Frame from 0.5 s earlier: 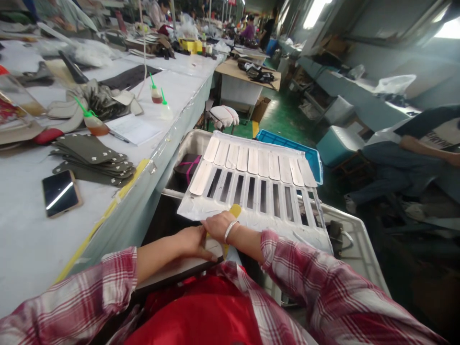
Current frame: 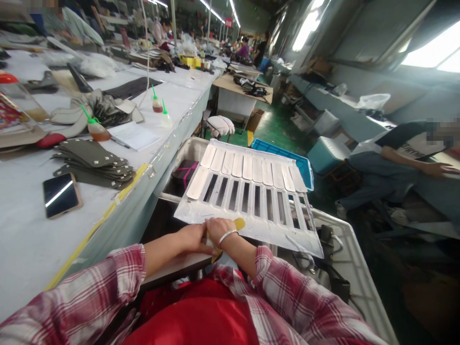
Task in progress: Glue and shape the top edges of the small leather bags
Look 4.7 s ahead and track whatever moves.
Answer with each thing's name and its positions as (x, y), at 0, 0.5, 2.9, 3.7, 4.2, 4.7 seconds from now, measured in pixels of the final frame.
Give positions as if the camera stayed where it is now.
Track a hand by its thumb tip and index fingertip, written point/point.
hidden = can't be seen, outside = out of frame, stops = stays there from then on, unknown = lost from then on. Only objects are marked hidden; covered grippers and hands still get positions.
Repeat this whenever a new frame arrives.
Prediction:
yellow flat scraper tool: (229, 233) (228, 229) hidden (156, 226) (142, 226) (145, 226)
olive leather bag with white insert: (176, 268) (176, 257) (158, 283) (151, 269) (149, 262) (162, 258)
left hand: (216, 255)/(213, 230) (215, 212)/(217, 221) (212, 275)/(203, 235) (85, 268)/(111, 264) unknown

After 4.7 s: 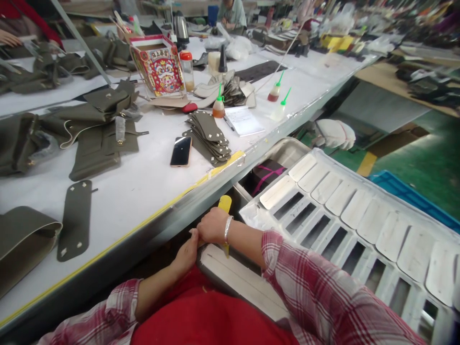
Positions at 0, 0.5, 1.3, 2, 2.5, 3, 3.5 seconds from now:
yellow flat scraper tool: (223, 217) (233, 229) (235, 243) (202, 248) (199, 254) (182, 267) (206, 261)
olive leather bag with white insert: (241, 283) (245, 287) (224, 303) (197, 284) (195, 295) (184, 304) (190, 309)
left hand: (196, 229)/(205, 234) (211, 231)/(219, 240) (197, 229)/(215, 234) (198, 246)/(209, 235) (193, 251)/(203, 238) (194, 252)/(204, 245) (181, 248)/(193, 234)
right hand: (195, 232)/(206, 234) (201, 230)/(211, 235) (220, 221)/(226, 234) (197, 200)/(197, 232) (194, 206)/(194, 239) (166, 221)/(177, 254) (202, 211)/(204, 242)

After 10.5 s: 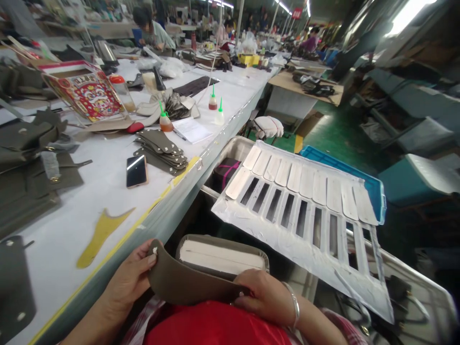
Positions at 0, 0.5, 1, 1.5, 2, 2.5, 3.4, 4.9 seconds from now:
olive oblong leather panel with white tabs: (194, 287) (220, 262) (218, 258) (225, 259) (221, 259) stops
right hand: (239, 303)/(236, 296) (272, 272)/(275, 282) (270, 265)/(273, 275) (265, 262)/(270, 276) (262, 262)/(270, 275) (268, 266)/(273, 277) (271, 268)/(275, 278) (270, 270)/(278, 277)

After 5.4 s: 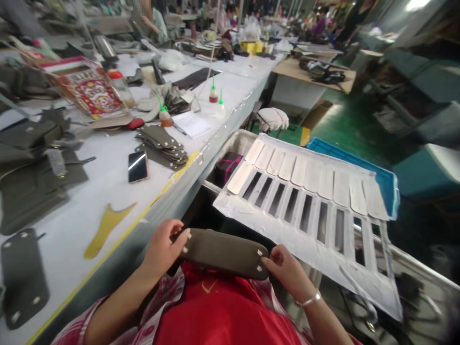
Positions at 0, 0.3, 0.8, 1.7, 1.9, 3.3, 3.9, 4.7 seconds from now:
olive oblong leather panel with white tabs: (225, 253) (220, 254) (216, 253) (205, 249) (207, 250) (212, 249) (209, 250) (216, 254)
left hand: (191, 234)/(188, 230) (175, 238)/(171, 248) (178, 242)/(173, 250) (178, 243)/(170, 247) (176, 243)/(169, 247) (177, 243)/(180, 230) (179, 242)/(184, 231) (208, 270)/(214, 236)
right hand: (264, 257)/(271, 259) (261, 257)/(267, 258) (258, 257)/(265, 258) (196, 263)/(204, 228) (176, 262)/(184, 229) (178, 261)/(184, 230) (217, 277)/(225, 233) (221, 276)/(227, 237)

